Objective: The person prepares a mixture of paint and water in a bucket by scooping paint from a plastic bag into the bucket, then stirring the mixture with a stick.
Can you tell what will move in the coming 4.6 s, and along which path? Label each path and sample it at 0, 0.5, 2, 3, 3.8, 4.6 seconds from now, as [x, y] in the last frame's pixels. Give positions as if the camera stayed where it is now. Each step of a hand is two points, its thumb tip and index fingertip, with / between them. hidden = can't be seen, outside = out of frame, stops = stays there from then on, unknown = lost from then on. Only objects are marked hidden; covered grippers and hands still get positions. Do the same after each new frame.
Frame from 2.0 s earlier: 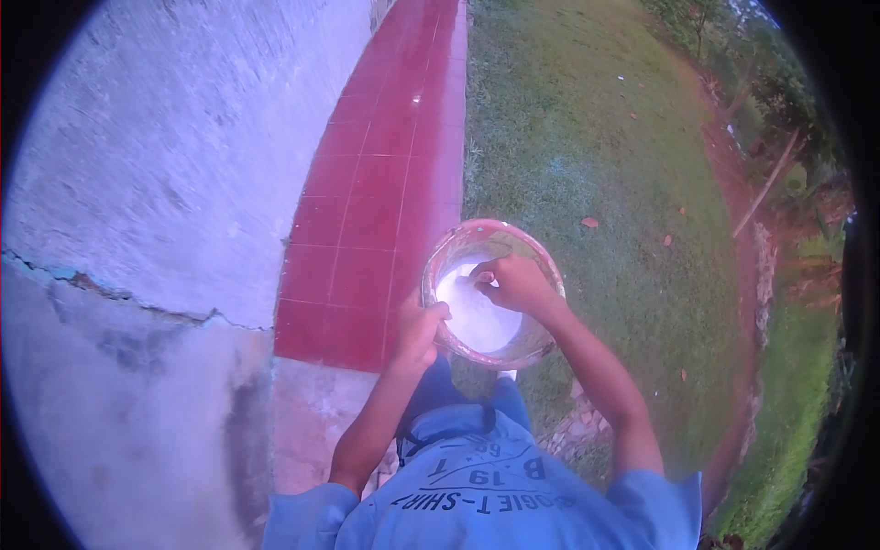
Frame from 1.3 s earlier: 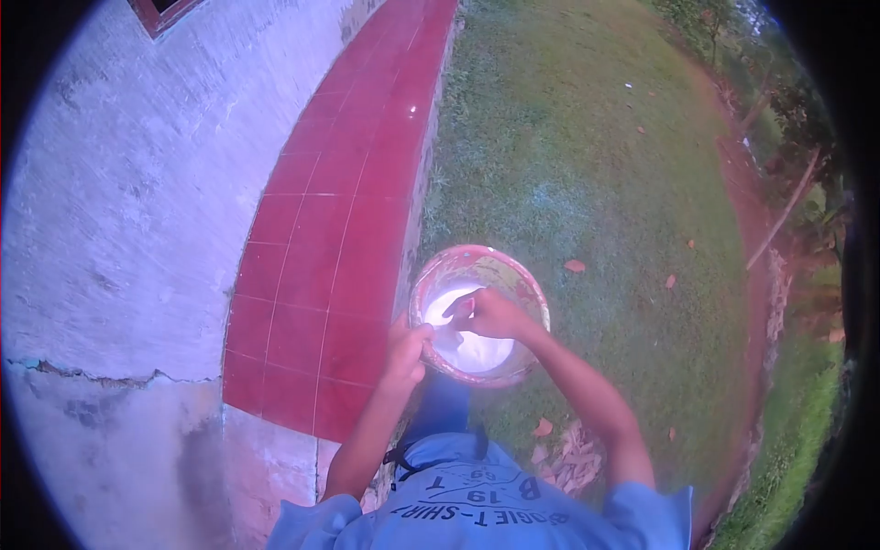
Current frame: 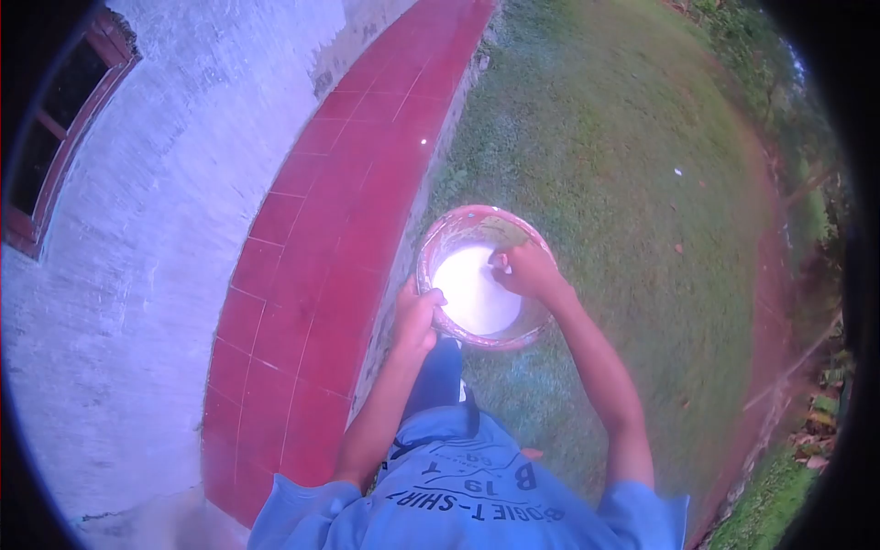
round paint-stained bucket: [487, 278] [524, 140] outside outside outside outside
small paintbrush used as stirrer: [494, 267] [507, 149] outside outside outside outside
left hand: [442, 297]/[438, 272] [499, 149]/[492, 139] outside outside outside outside
right hand: [496, 275]/[493, 264] [507, 149]/[500, 145] outside outside outside outside

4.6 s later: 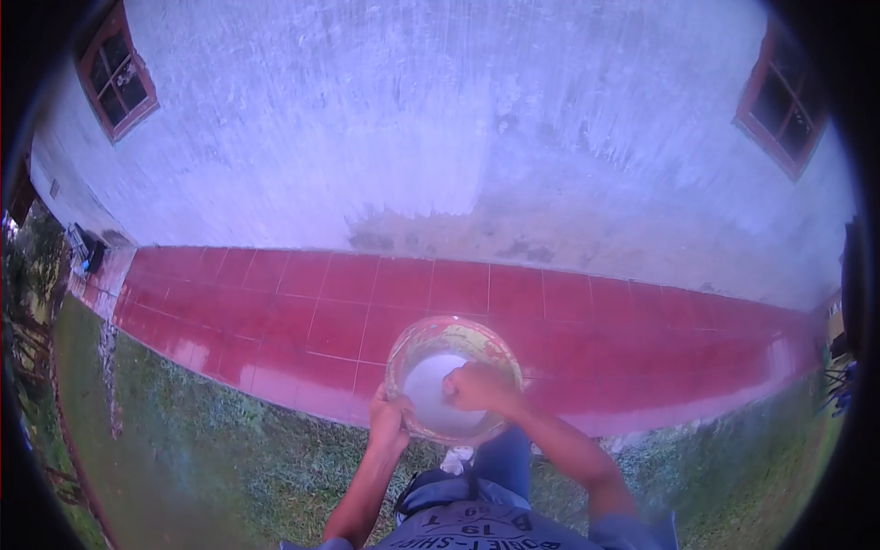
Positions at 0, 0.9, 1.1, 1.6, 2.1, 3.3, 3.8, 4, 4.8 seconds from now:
round paint-stained bucket: [454, 379] [442, 214] [451, 176] [444, 122] [403, 107] [401, 115] [436, 144] [460, 159] [487, 311]
small paintbrush used as stirrer: [450, 390] [445, 225] [444, 191] [432, 117] [414, 120] [419, 123] [409, 141] [459, 139] [481, 311]
left hand: [412, 402]/[404, 377] [400, 233]/[391, 216] [402, 194]/[396, 182] [389, 140]/[391, 127] [357, 117]/[363, 108] [355, 117]/[367, 111] [393, 136]/[404, 130] [413, 150]/[425, 143] [461, 297]/[472, 295]
right hand: [453, 400]/[454, 390] [445, 223]/[447, 226] [449, 188]/[449, 191] [427, 119]/[419, 121] [415, 121]/[415, 125] [418, 123]/[420, 127] [415, 132]/[426, 142] [452, 140]/[457, 141] [480, 314]/[484, 316]

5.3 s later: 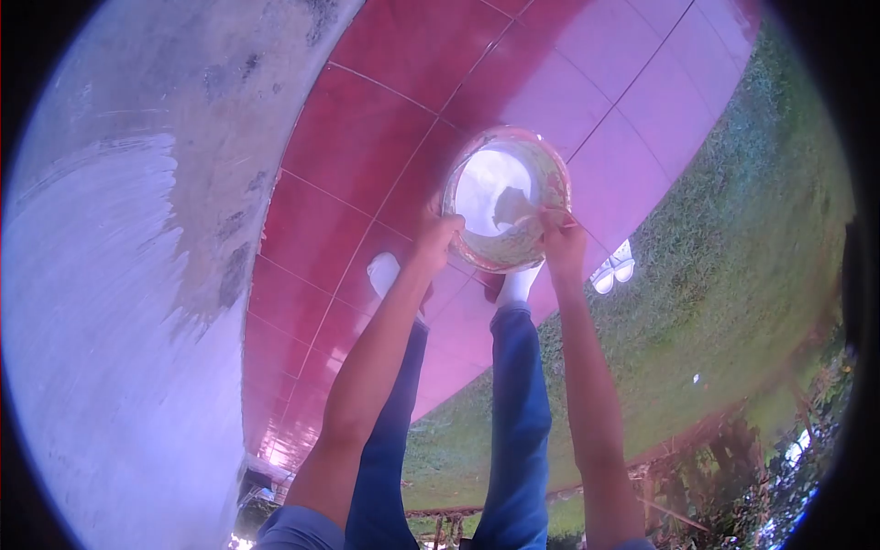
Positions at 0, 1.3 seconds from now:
round paint-stained bucket: [506, 199] [466, 145]
small paintbrush used as stirrer: [520, 208] [493, 147]
left hand: [464, 224]/[463, 191] [417, 168]/[413, 151]
right hand: [542, 211]/[541, 207] [506, 147]/[511, 142]

